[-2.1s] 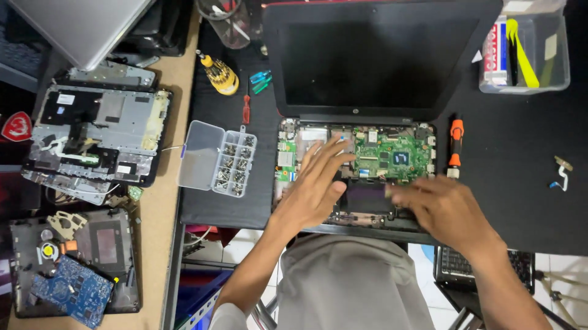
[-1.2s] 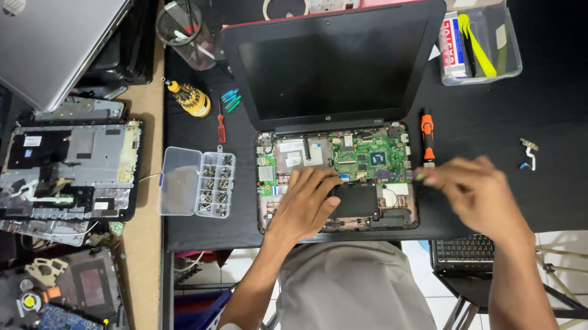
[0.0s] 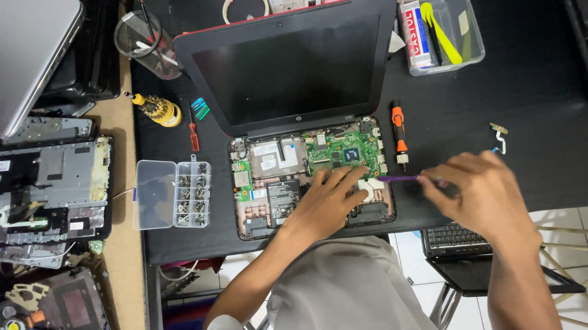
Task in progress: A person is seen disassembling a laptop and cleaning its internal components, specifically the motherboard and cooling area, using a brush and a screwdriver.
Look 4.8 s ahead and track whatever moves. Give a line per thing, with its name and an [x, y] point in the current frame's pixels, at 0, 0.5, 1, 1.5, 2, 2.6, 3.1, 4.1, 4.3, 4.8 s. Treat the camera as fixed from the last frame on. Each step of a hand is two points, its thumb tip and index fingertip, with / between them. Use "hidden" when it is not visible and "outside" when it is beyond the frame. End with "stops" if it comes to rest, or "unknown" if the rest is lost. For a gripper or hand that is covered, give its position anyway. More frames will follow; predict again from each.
purple toothbrush: [418, 179] [474, 123] [426, 120] [426, 126] stops
orange and black screwdriver: [400, 134] [400, 134] [400, 134] [408, 129] [359, 163] [324, 203] [321, 215] [299, 228] [297, 231] [303, 233]
left hand: [336, 198]/[359, 197] [337, 191]/[352, 183] [312, 185]/[329, 182] [283, 168]/[293, 162] [273, 178]/[288, 187] [291, 200]/[295, 191] [299, 211]/[299, 194] [301, 212]/[302, 195] [300, 208]/[302, 195] [298, 208]/[301, 196]
right hand: [422, 184]/[424, 179] [484, 144]/[479, 128] [400, 134]/[417, 136] [412, 126]/[399, 139] [356, 167]/[349, 166] [316, 214]/[315, 205] [314, 224]/[317, 215] [302, 237]/[303, 234] [294, 245]/[319, 243] [338, 241]/[290, 236]

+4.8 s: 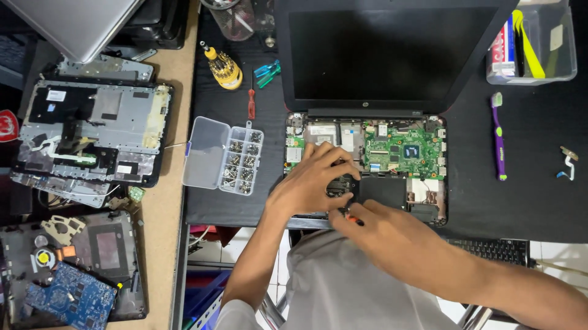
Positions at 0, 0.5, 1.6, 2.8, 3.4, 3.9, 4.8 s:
orange and black screwdriver: [354, 219] [364, 216] [356, 228] hidden hidden hidden [394, 209]
left hand: [349, 194]/[354, 182] [352, 181]/[359, 174] stops
right hand: [386, 233]/[340, 219] [342, 229]/[343, 203] [387, 237]/[355, 242] [390, 235]/[353, 237] [355, 228]/[359, 230] [349, 228]/[363, 225] [389, 217]/[386, 217]

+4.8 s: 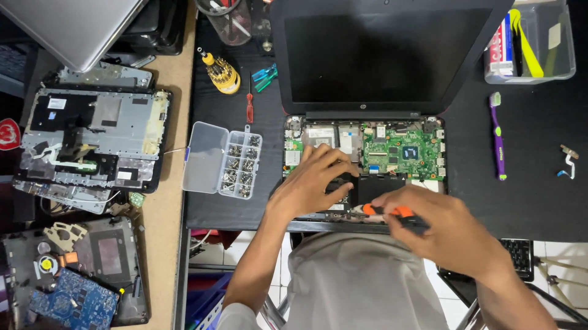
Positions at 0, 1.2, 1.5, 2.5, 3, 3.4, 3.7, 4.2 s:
orange and black screwdriver: [393, 212] [391, 184] [392, 184] [434, 176] [437, 176] [443, 177] [447, 178] [506, 172]
left hand: [351, 185]/[356, 177] [268, 153]/[267, 147] [240, 141]/[224, 122] [340, 216]/[327, 164] [336, 223]/[325, 166] stops
right hand: [389, 220]/[385, 220] [392, 186]/[400, 184] [392, 188]/[399, 184] [445, 172]/[466, 163] [449, 172]/[470, 166] [455, 174]/[474, 170] [460, 176]/[479, 174] [528, 170]/[541, 174]

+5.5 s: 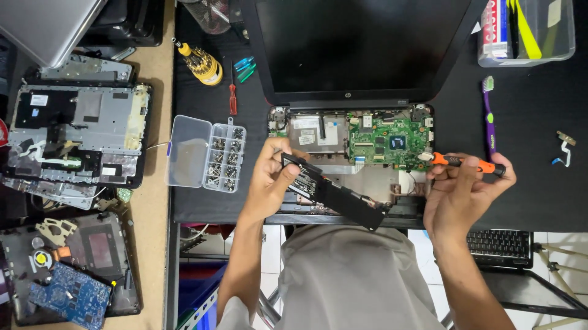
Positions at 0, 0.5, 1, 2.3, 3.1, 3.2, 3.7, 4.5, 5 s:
purple toothbrush: [490, 120] [490, 120] [490, 120] [490, 120] [490, 120] [490, 120] [490, 120] [501, 120] [373, 160]
orange and black screwdriver: [461, 162] [490, 159] [528, 85] [376, 223] [370, 203] [370, 201] [476, 143] [437, 114] [437, 114]
black laptop battery: [333, 192] [333, 173] [337, 180] [335, 180] [331, 175] [330, 167] [335, 158] [340, 156] [340, 153]
open red and black HP laptop: [349, 106] [349, 106] [348, 107] [350, 106] [344, 88] stops
left hand: [297, 166]/[290, 155] [290, 152]/[284, 143] [298, 157]/[293, 148] [291, 157]/[291, 149] [277, 153]/[276, 146] [280, 152]/[279, 146] [299, 143]/[296, 137] [316, 148]/[312, 133] [297, 143]/[307, 125]
right hand: [478, 158]/[490, 160] [511, 157]/[523, 162] [482, 69]/[498, 58] [359, 224]/[374, 211] [367, 201]/[368, 199] [366, 197]/[366, 190] [465, 146]/[470, 134] [496, 127]/[496, 127] [391, 159]/[363, 152]

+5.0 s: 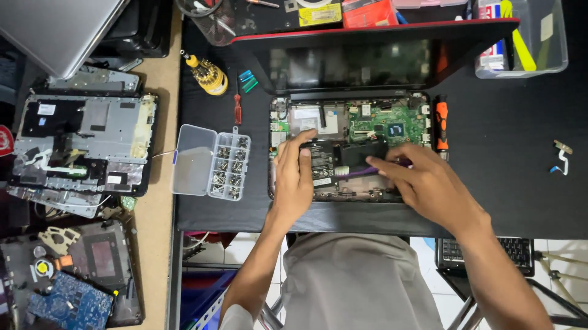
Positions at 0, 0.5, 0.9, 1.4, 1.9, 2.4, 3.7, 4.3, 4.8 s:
purple toothbrush: [379, 169] [370, 158] [375, 157] [368, 175] [364, 155] [381, 164] [372, 164] [342, 166] [344, 146]
black laptop battery: [345, 161] [343, 163] [343, 162] [344, 163] [343, 168] [345, 183] [349, 169] stops
left hand: [304, 152]/[314, 134] [328, 188]/[316, 139] [329, 190]/[314, 140] [332, 191]/[318, 134] [331, 190]/[314, 148] [322, 184]/[323, 155] [333, 193]/[319, 136] [326, 194]/[312, 133] [328, 194]/[306, 134]
right hand: [396, 168]/[369, 160] [378, 156]/[372, 152] [384, 155]/[378, 150] [374, 178]/[369, 171] [359, 180]/[358, 141] [378, 194]/[360, 175] [366, 189]/[367, 150] [341, 168]/[342, 174] [349, 144]/[342, 151]

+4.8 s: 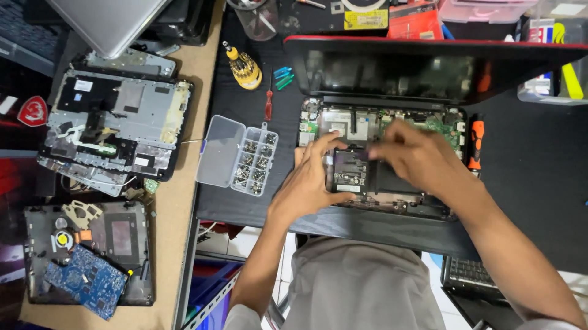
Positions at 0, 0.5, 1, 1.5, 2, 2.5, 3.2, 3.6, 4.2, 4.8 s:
purple toothbrush: [377, 153] [383, 150] [394, 177] [389, 184] [386, 175] [394, 164] [400, 166] [386, 187] [394, 173] [401, 173]
left hand: [353, 199]/[339, 136] [351, 199]/[338, 139] [356, 199]/[341, 136] [351, 198]/[343, 140] [353, 197]/[346, 143] [355, 197]/[345, 143] [352, 202]/[349, 147] stops
right hand: [382, 152]/[373, 158] [399, 151]/[395, 158] [403, 176]/[397, 177] [397, 177]/[397, 183] [398, 168]/[394, 176] [408, 151]/[399, 157] [411, 159]/[413, 170] [390, 180]/[396, 183] [397, 169]/[407, 170] [406, 168]/[413, 167]

